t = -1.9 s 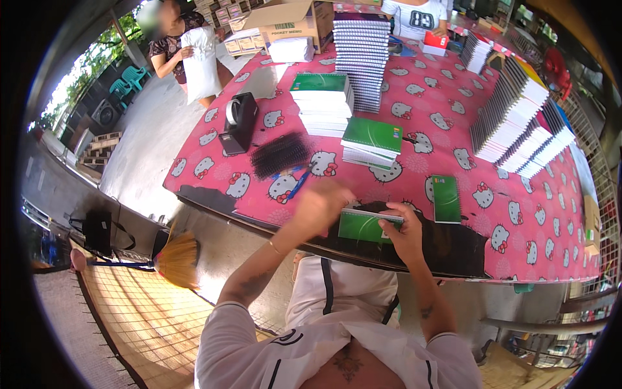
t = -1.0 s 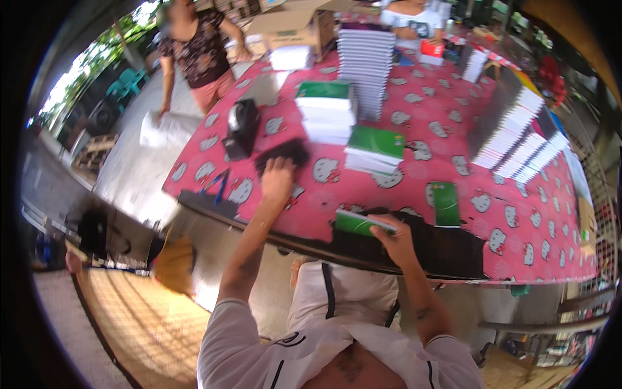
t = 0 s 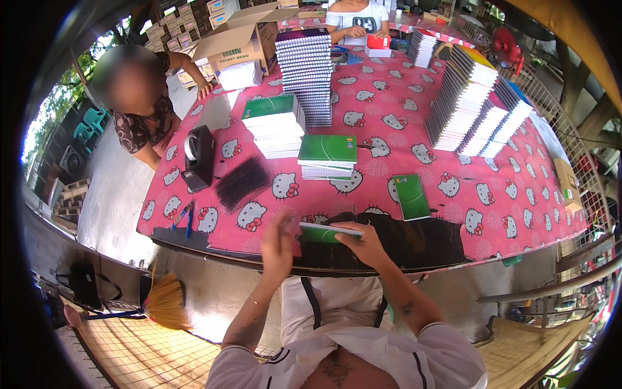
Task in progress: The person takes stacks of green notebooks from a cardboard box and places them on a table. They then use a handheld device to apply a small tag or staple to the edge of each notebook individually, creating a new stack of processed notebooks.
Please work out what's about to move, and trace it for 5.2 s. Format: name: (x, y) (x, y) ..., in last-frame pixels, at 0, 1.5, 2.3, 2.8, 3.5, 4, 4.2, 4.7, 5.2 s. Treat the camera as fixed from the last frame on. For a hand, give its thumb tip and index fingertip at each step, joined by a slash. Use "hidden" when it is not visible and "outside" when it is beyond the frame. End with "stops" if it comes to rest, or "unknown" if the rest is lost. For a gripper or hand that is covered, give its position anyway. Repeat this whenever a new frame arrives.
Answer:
black spiral binding coil: (286, 224) (288, 224) (288, 223) (296, 219) (299, 227) (307, 227) (308, 229) (312, 228) (323, 230)
left hand: (285, 226)/(280, 208) (296, 233)/(296, 226) (300, 230)/(299, 219) (316, 243)/(304, 217) (314, 237)/(311, 228) (329, 246)/(307, 210) (331, 263)/(316, 226) (326, 244)/(317, 218) (338, 262)/(322, 227)
right hand: (339, 237)/(335, 227) (337, 237)/(333, 228) (338, 237)/(334, 229) (336, 236)/(332, 226) (338, 238)/(334, 228) (336, 233)/(333, 223) (335, 234)/(332, 223) (331, 242)/(327, 229) (327, 240)/(322, 226)

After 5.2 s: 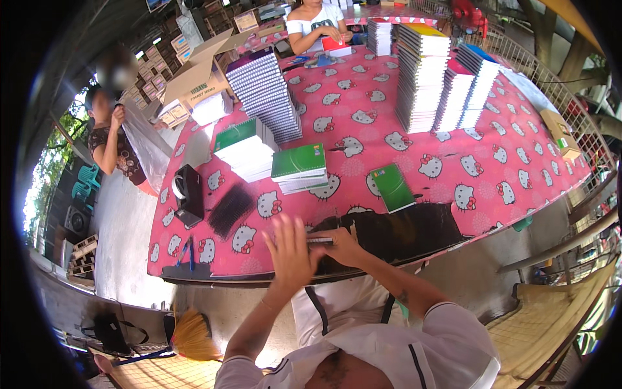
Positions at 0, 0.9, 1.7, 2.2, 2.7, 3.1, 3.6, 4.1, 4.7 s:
green pocket notebook: (317, 242) (321, 241) (320, 247) (352, 222) (387, 184) stops
green pocket notebook: (298, 160) (298, 160) (298, 160) (298, 160) (298, 159) (345, 234) (324, 232) (325, 231) (330, 245)
black spiral binding coil: (309, 240) (290, 238) (306, 238) (352, 220) (378, 189) stops
black spiral binding coil: hidden hidden hidden hidden hidden hidden (242, 212) (279, 235) (289, 246)
left hand: (331, 268)/(308, 238) (317, 241)/(314, 234) (319, 245)/(316, 234) (329, 225)/(328, 208) (292, 176)/(294, 164) (316, 230)/(319, 221) (258, 218)/(254, 207) (287, 236)/(284, 225) (309, 249)/(303, 235)
right hand: (315, 249)/(307, 237) (314, 248)/(313, 237) (331, 239)/(333, 234) (365, 229)/(354, 209) (390, 210)/(387, 190) (351, 240)/(351, 217) (333, 235)/(328, 226) (333, 235)/(329, 226) (342, 242)/(337, 233)

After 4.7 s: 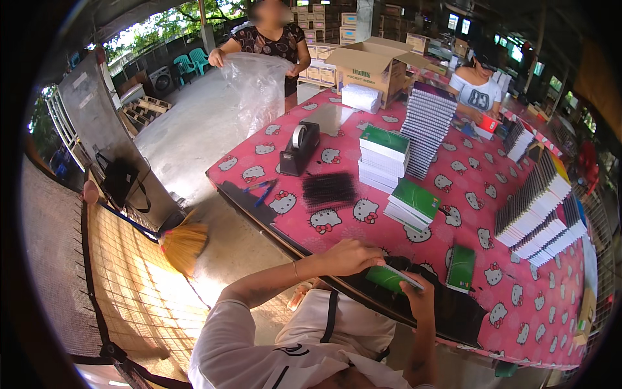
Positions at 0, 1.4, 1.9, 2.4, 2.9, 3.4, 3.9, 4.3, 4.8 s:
green pocket notebook: (391, 278) (397, 285) (404, 282) (402, 277) (388, 275) (394, 275) (397, 282) (412, 261) (459, 262)
black spiral binding coil: (364, 255) (385, 262) (392, 266) (388, 265) (377, 263) (389, 268) (391, 270) (408, 253) (447, 261)
left hand: (378, 269)/(382, 256) (396, 281)/(403, 244) (396, 292)/(403, 255) (397, 299)/(406, 264) (387, 297)/(399, 272) (396, 284)/(404, 263) (399, 277)/(401, 271) (409, 269)/(415, 258) (412, 210)/(416, 202)
right hand: (402, 283)/(403, 274) (402, 282)/(404, 271) (401, 280)/(403, 270) (396, 283)/(398, 270) (388, 280)/(391, 270) (388, 277)/(389, 268) (410, 285)/(412, 282) (419, 276)/(435, 260) (462, 267)/(485, 248)

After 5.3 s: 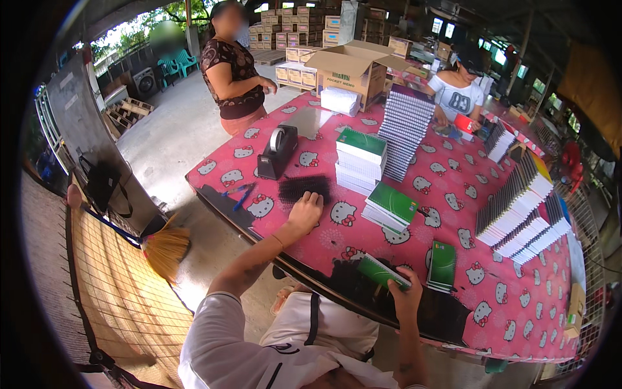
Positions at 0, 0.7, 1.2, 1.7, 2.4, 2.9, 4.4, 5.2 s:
green pocket notebook: (383, 272) (377, 273) (379, 274) (379, 285) (381, 285) (381, 284) (376, 280) (384, 286)
black spiral binding coil: (311, 194) (337, 240) (349, 248) (350, 254) (360, 257) (360, 256) (365, 269) (374, 272)
left hand: (322, 209)/(323, 199) (343, 245)/(345, 238) (354, 260)/(360, 249) (362, 275)/(366, 262) (374, 276)/(378, 268) (372, 279)/(382, 259) (375, 302)/(387, 270) (385, 283)/(387, 279)
right hand: (392, 282)/(399, 269) (383, 281)/(384, 272) (384, 281)/(384, 272) (385, 289)/(386, 280) (388, 288)/(389, 277) (388, 287)/(389, 277) (373, 289)/(375, 277) (395, 290)/(395, 283)

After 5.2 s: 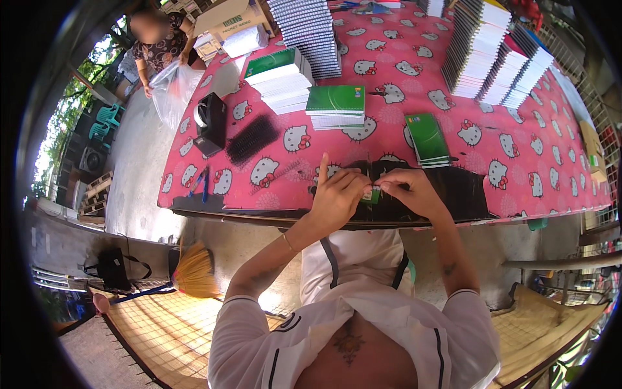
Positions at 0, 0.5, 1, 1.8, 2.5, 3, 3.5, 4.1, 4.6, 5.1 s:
green pocket notebook: (365, 193) (368, 199) (428, 138) stops
green pocket notebook: (336, 99) (336, 99) (340, 103) (368, 183) (360, 185) (358, 184) (365, 185) (363, 190) (370, 187) (369, 189)
black spiral binding coil: (350, 182) (354, 185) (415, 141) stops
black spiral binding coil: (282, 172) (282, 172) (282, 172) (282, 172) (315, 176) (312, 172) (307, 167) (322, 177) (326, 175) (335, 179)
left hand: (367, 189)/(366, 183) (364, 194)/(370, 182) (336, 120)/(340, 106) (330, 182)/(319, 161) (322, 182)/(322, 171) (320, 177)/(321, 168) (355, 200)/(340, 165) (351, 185)/(353, 175) (357, 179)/(351, 150) (363, 194)/(346, 151)
right hand: (382, 190)/(379, 182) (375, 185)/(382, 177) (423, 165)/(427, 141) (375, 190)/(374, 178) (367, 190)/(363, 179) (367, 189)/(364, 179) (372, 185)/(370, 174) (373, 190)/(368, 179) (375, 187)/(371, 175) (364, 192)/(361, 173)

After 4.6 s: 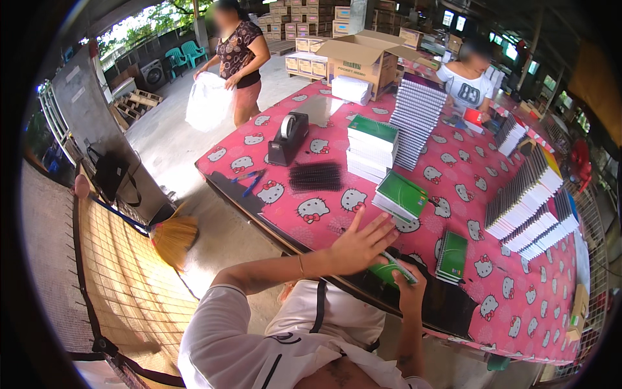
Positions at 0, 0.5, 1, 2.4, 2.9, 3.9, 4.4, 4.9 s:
green pocket notebook: (391, 270) (390, 271) (388, 271) (390, 273) (393, 279) (454, 252) stops
green pocket notebook: (402, 193) (402, 193) (402, 193) (402, 193) (402, 193) (385, 259) stops
black spiral binding coil: (365, 243) (371, 250) (372, 258) (380, 262) (387, 265) (443, 253) stops
black spiral binding coil: hidden hidden hidden hidden hidden hidden (336, 229) (348, 233)
left hand: (386, 259)/(396, 235) (384, 273)/(393, 234) (380, 280)/(391, 251) (390, 271)/(396, 264) (390, 276)/(397, 267) (345, 202)/(346, 194) (344, 228)/(347, 224) (351, 246)/(356, 236)
right hand: (394, 272)/(396, 261) (386, 272)/(391, 256) (382, 274)/(384, 263) (385, 275)/(389, 264) (402, 274)/(407, 265) (399, 267)/(407, 256) (388, 260)/(393, 253) (388, 262)/(390, 256)

